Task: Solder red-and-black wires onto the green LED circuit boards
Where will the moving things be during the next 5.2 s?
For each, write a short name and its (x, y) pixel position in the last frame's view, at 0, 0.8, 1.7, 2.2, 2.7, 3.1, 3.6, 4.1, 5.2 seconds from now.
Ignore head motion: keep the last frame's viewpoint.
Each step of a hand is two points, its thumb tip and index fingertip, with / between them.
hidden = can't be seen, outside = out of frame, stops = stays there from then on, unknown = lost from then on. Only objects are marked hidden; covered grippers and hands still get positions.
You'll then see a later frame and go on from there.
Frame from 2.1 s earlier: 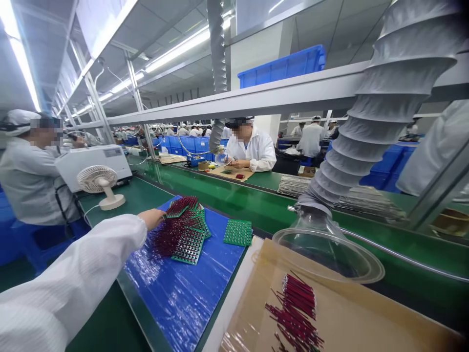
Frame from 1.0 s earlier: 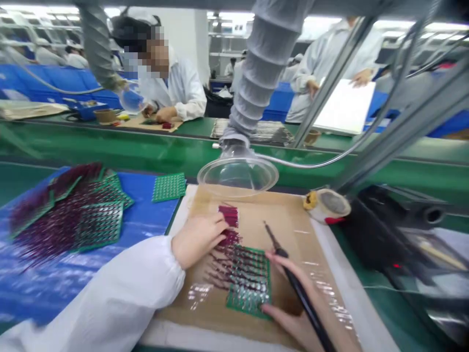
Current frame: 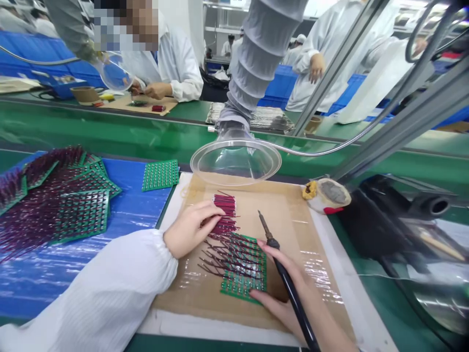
black soldering iron: (286, 276) (315, 289) (358, 301) (321, 301) (313, 301) (309, 301) (311, 302) (318, 305) (368, 244)
left hand: (220, 217)/(228, 215) (251, 266)/(257, 268) (239, 268)/(238, 272) (233, 274)/(232, 278) (235, 275)/(235, 280) (234, 276)/(235, 279) (234, 276)/(234, 280) (235, 274)/(233, 279) (242, 219)/(243, 223)
right hand: (259, 289)/(266, 250) (269, 277)/(288, 250) (367, 295)/(342, 286) (311, 284)/(296, 287) (301, 285)/(288, 288) (298, 287)/(286, 287) (301, 289)/(289, 287) (309, 289)/(297, 288) (355, 231)/(359, 213)

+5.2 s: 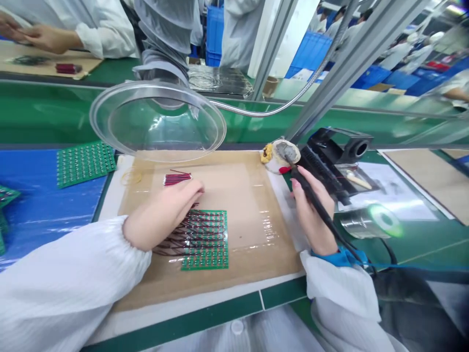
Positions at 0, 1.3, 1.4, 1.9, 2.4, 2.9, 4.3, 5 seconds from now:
black soldering iron: (311, 194) (283, 253) (284, 253) (284, 253) (274, 261) (271, 263) (287, 257) (289, 256)
left hand: (197, 197)/(200, 201) (184, 254)/(199, 244) (179, 250)/(191, 240) (179, 264)/(184, 263) (200, 255)/(199, 257) (200, 255)/(198, 258) (187, 203)/(185, 202) (187, 219)/(193, 218)
right hand: (301, 185)/(305, 168) (273, 242)/(264, 241) (273, 242)/(264, 241) (273, 243)/(265, 241) (260, 251)/(253, 254) (255, 254)/(250, 253) (281, 245)/(271, 243) (280, 245)/(273, 243)

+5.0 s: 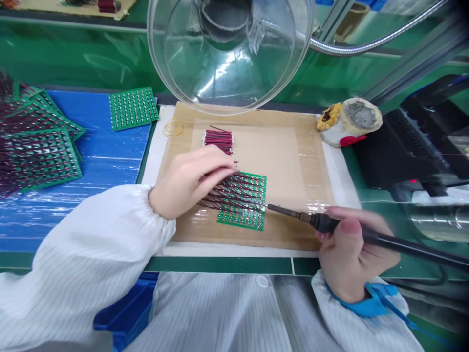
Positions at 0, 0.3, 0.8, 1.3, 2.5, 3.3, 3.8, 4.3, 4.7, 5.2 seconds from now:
black soldering iron: (353, 232) (345, 238) (333, 236) (331, 233) (392, 163) (350, 238) (341, 238) (345, 243) (337, 239) (356, 238)
left hand: (230, 173)/(236, 174) (241, 213)/(244, 213) (244, 214)/(242, 216) (244, 212)/(241, 215) (226, 157)/(226, 156) (251, 217)/(252, 217) (249, 215)/(247, 217) (250, 213)/(247, 216) (249, 211)/(246, 215) (234, 169)/(232, 169)
right hand: (342, 219)/(329, 215) (333, 223)/(319, 225) (309, 223)/(306, 224) (309, 220)/(305, 221) (380, 156)/(393, 133) (335, 223)/(322, 223) (320, 224)/(312, 223) (324, 228)/(316, 227) (318, 225)/(311, 224) (349, 222)/(333, 224)

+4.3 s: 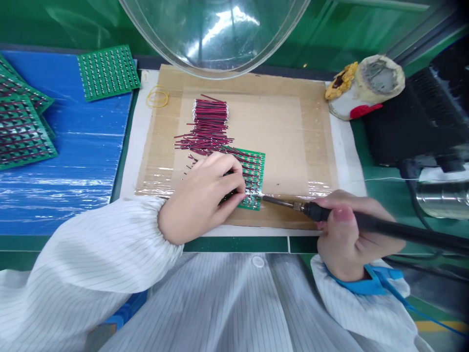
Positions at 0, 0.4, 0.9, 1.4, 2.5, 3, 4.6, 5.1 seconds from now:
black soldering iron: (348, 219) (339, 216) (362, 214) (359, 211) (360, 223) (353, 219) (355, 210) (346, 213)
left hand: (245, 191)/(242, 195) (244, 190)/(241, 194) (228, 144)/(225, 144) (217, 133)/(217, 133) (251, 195)/(249, 197) (251, 194)/(249, 197) (198, 133)/(201, 127) (198, 157)/(204, 151)
right hand: (326, 204)/(317, 204) (319, 202)/(312, 200) (355, 197)/(336, 200) (345, 196)/(330, 197) (342, 206)/(326, 206) (329, 207)/(319, 206) (365, 201)/(349, 194) (345, 202)/(328, 195)

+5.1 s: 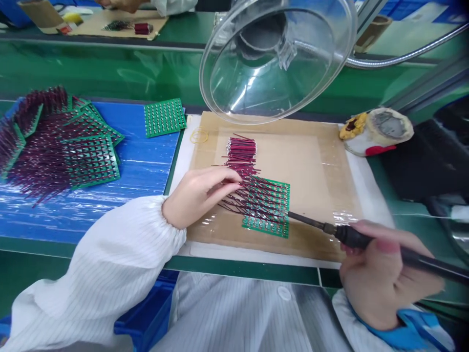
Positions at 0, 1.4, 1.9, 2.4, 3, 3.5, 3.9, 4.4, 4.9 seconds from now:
black soldering iron: (381, 248) (322, 242) (321, 240) (417, 210) (426, 171) (391, 222) (345, 244) (330, 243) (335, 246)
left hand: (238, 187)/(243, 181) (238, 218)/(237, 220) (238, 217)/(238, 220) (243, 185)/(241, 185) (245, 160)/(243, 161) (250, 177)/(250, 176) (244, 220)/(244, 222) stops
right hand: (378, 237)/(360, 229) (301, 231)/(296, 229) (305, 229)/(301, 227) outside/(415, 198) (396, 167)/(416, 145) (396, 212)/(364, 206) (328, 231)/(315, 232) (312, 233)/(305, 231) (317, 233)/(309, 231)

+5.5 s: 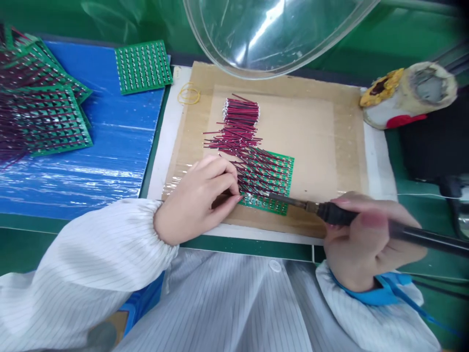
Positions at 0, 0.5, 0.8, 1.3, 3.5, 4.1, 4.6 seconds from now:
black soldering iron: (366, 223) (410, 226) (404, 218) (393, 223) outside (468, 176) (378, 227)
left hand: (238, 197)/(236, 199) (245, 131)/(245, 135) (244, 125)/(244, 126) (248, 184)/(256, 184) (246, 126)/(243, 130) (247, 120)/(248, 122) (252, 198)/(253, 201)
right hand: (366, 209)/(339, 206) (417, 211)/(382, 206) (411, 204)/(374, 201) (390, 208)/(362, 207) (453, 138)/outside (439, 159)/(463, 136) (352, 213)/(338, 213)

